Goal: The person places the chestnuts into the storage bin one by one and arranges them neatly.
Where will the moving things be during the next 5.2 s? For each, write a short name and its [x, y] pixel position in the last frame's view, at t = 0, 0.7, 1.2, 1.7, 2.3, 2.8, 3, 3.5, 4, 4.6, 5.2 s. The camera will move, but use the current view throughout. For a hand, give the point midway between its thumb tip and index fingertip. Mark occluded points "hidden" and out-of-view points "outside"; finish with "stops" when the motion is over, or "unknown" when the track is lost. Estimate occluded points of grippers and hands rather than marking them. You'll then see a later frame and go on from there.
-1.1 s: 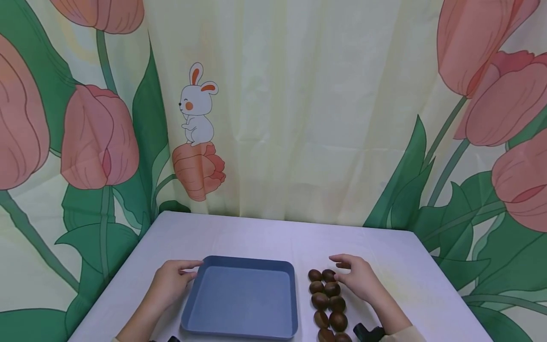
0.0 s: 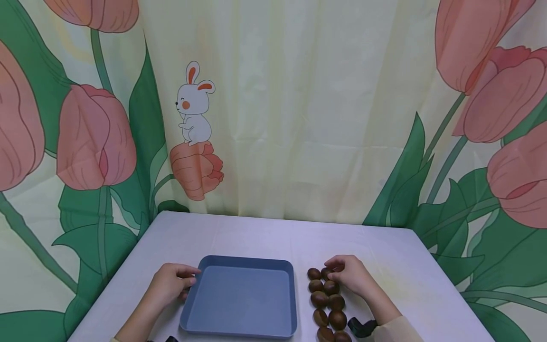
brown chestnut: [327, 274] [326, 272] [327, 266] [319, 259] [297, 249] [277, 247] [270, 249] [252, 256] [235, 262] [221, 271] [215, 277]
right hand: [331, 273] [330, 272] [330, 266] [322, 260] [299, 250] [279, 248] [271, 250] [252, 257] [236, 263] [222, 272] [216, 279]

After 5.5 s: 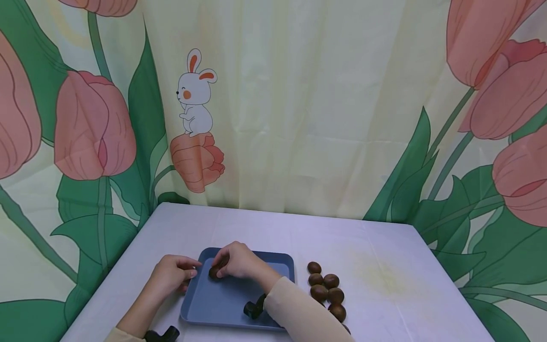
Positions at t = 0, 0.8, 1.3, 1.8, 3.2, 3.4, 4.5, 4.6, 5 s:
right hand: [216, 275] [220, 268] [228, 262] [240, 257] [298, 253] [303, 253] [319, 260] [319, 261] [320, 265]

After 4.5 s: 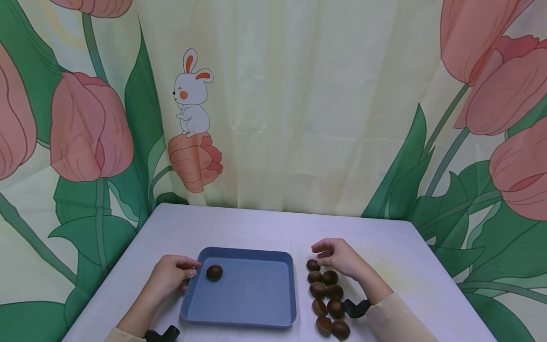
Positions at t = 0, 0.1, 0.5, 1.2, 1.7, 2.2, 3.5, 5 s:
brown chestnut: [313, 265] [313, 265] [313, 265] [313, 265] [318, 262] [314, 256] [264, 258] [215, 292]
right hand: [318, 258] [318, 259] [319, 263] [317, 266] [319, 263] [316, 257] [266, 260] [218, 293]

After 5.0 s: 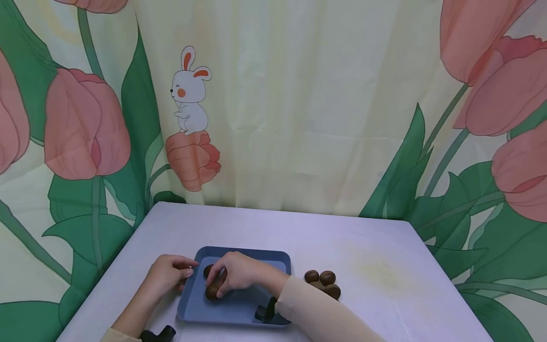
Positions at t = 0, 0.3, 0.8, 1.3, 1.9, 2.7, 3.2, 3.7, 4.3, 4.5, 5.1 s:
right hand: [215, 293] [213, 295] [209, 294] [212, 289] [224, 274] [252, 265] [274, 260] [294, 261] [321, 261] [328, 262] [331, 272]

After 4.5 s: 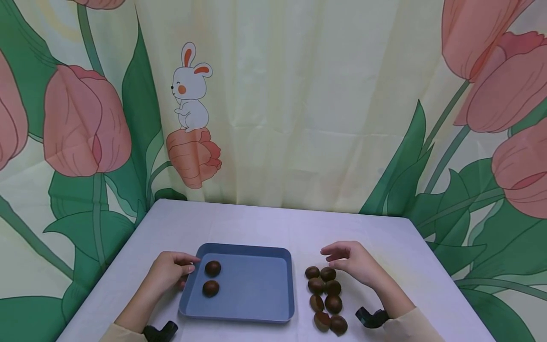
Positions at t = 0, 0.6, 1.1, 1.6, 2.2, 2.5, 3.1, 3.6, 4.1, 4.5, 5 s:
brown chestnut: [327, 274] [327, 274] [328, 274] [328, 272] [326, 264] [324, 260] [307, 251] [290, 249] [277, 248] [267, 250] [254, 253]
right hand: [328, 259] [331, 269] [330, 273] [331, 272] [330, 264] [326, 260] [308, 250] [292, 248] [279, 248] [268, 249] [255, 252]

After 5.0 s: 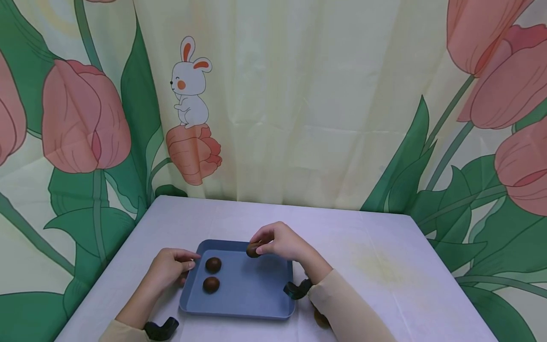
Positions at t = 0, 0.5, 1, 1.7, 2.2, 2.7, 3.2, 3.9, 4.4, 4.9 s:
brown chestnut: [254, 250] [241, 256] [235, 262] [232, 266] stops
right hand: [255, 249] [242, 256] [236, 261] [232, 265] [233, 265] [233, 264] [239, 259] [257, 252] [277, 247] [297, 248]

